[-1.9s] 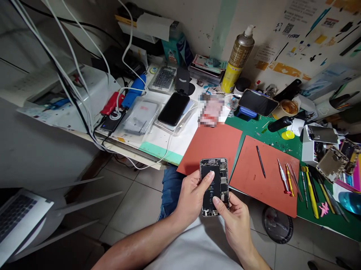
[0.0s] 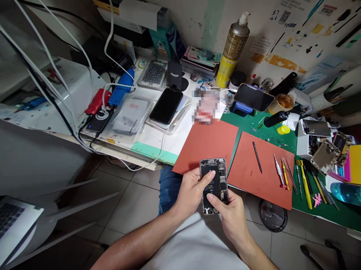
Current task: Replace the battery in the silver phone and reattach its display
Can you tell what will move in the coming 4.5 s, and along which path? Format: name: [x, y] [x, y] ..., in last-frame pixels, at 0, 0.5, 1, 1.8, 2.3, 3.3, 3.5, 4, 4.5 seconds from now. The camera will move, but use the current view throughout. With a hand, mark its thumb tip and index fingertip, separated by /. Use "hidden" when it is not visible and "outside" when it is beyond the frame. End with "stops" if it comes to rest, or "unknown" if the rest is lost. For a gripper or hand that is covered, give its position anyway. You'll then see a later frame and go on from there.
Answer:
left hand: [216, 171]/[218, 170] [218, 175]/[218, 175] [220, 178]/[219, 175] [214, 170]/[217, 168] [215, 169]/[213, 170] [217, 171]/[219, 171] [217, 172]/[219, 172] [219, 178]/[219, 176] [217, 168]/[218, 168]
right hand: [209, 196]/[208, 192] [209, 198]/[210, 195] [208, 197]/[211, 196] [215, 195]/[212, 191] [210, 197]/[209, 196] [215, 193]/[212, 188] [212, 194]/[212, 193] [215, 192]/[213, 192] [214, 188]/[210, 188]

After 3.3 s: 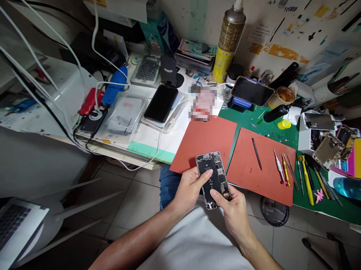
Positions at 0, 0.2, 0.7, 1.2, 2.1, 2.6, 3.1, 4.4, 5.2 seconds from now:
opened silver phone body with black battery: [213, 179] [213, 180] [214, 181] [212, 178] [212, 174] [211, 177] [204, 167] [208, 158] [214, 164]
white phone display with metal backplate: [319, 121] [319, 121] [319, 121] [319, 121] [319, 121] [319, 121] [319, 121] [324, 122] [247, 131]
left hand: [214, 170]/[217, 170] [214, 170]/[216, 170] [216, 176]/[217, 174] [213, 167]/[215, 166] [219, 163]/[218, 161] [215, 164]/[215, 164] [213, 155]/[210, 153] [220, 150]/[210, 142] [211, 154]/[203, 139]
right hand: [212, 191]/[210, 186] [210, 192]/[210, 192] [213, 191]/[212, 190] [212, 187]/[208, 187] [214, 181]/[212, 187] [208, 185]/[206, 183] [219, 179]/[218, 175] [339, 109]/[333, 109] [259, 141]/[257, 135]

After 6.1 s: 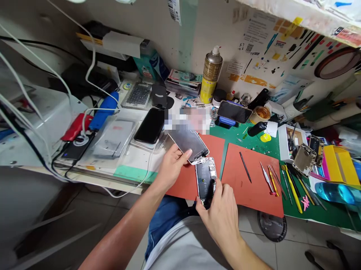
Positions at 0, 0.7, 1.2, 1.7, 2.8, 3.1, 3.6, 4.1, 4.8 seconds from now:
white phone display with metal backplate: [188, 140] [186, 136] [188, 136] [189, 136] [197, 139] [202, 141] [206, 145] [206, 147] [204, 151]
left hand: [193, 151]/[191, 145] [191, 145]/[190, 139] [192, 145]/[192, 142] [193, 147]/[194, 143] [198, 151]/[195, 152] [199, 154]/[196, 159] [199, 157]/[201, 158] [198, 157]/[202, 154] [200, 158]/[202, 154]
right hand: [203, 196]/[214, 180] [215, 167]/[218, 173] [205, 159]/[213, 165] [207, 156]/[212, 161] [206, 158]/[211, 159] [208, 158]/[212, 161] stops

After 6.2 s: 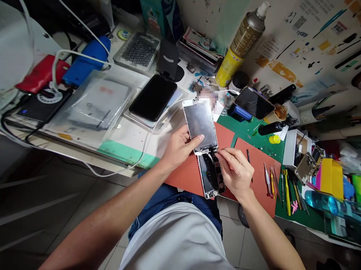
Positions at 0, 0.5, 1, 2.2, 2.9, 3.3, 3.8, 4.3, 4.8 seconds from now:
white phone display with metal backplate: [200, 126] [202, 126] [210, 129] [221, 137] [222, 140] [224, 139] stops
left hand: [206, 137]/[203, 129] [207, 139]/[204, 131] [209, 143]/[205, 140] [209, 148]/[207, 147] stops
right hand: [221, 156]/[215, 152] [222, 155]/[216, 152] [220, 155]/[220, 157] [216, 151]/[217, 153] stops

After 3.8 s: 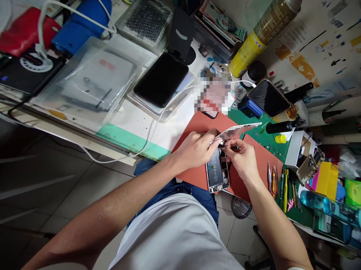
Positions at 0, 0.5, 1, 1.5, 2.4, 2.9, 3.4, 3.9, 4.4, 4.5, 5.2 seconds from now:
white phone display with metal backplate: [236, 132] [235, 132] [236, 131] [237, 131] [237, 133] [238, 134] [237, 135] [235, 134] [235, 133] [236, 133] [221, 120]
left hand: [220, 140]/[216, 140] [219, 141]/[216, 140] [219, 140]/[216, 140] [220, 140]/[216, 140] [220, 141]/[216, 141] [220, 141]/[217, 141] [220, 142]/[216, 141] [220, 142]/[216, 141] [220, 142]/[216, 142] [220, 142]/[216, 142] [216, 135]/[213, 133]

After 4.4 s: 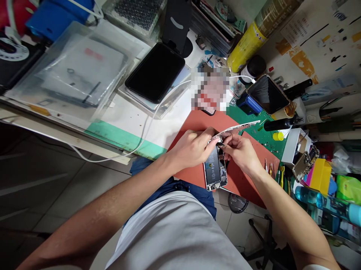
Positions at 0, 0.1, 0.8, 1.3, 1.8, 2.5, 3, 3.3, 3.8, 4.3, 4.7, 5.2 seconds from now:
white phone display with metal backplate: [234, 130] [235, 130] [220, 117] [215, 133] [219, 142] [219, 141] [223, 124] [227, 128] [227, 127] [228, 130] [230, 129] [232, 132]
left hand: [218, 140]/[214, 139] [218, 140]/[214, 139] [214, 132]/[211, 130] [220, 139]/[216, 129] [229, 151]/[223, 138] [229, 151]/[221, 138] [221, 139]/[215, 136] [220, 141]/[216, 139] [221, 141]/[216, 139] [218, 140]/[214, 140] [218, 138]/[212, 140] [218, 140]/[216, 139]
right hand: [220, 146]/[225, 147] [222, 145]/[227, 146] [227, 144]/[227, 146] [239, 167]/[235, 166] [240, 174]/[232, 173] [240, 178]/[233, 175] [233, 152]/[229, 157] [231, 148]/[228, 152] [228, 148]/[227, 150] [223, 145]/[226, 148] stops

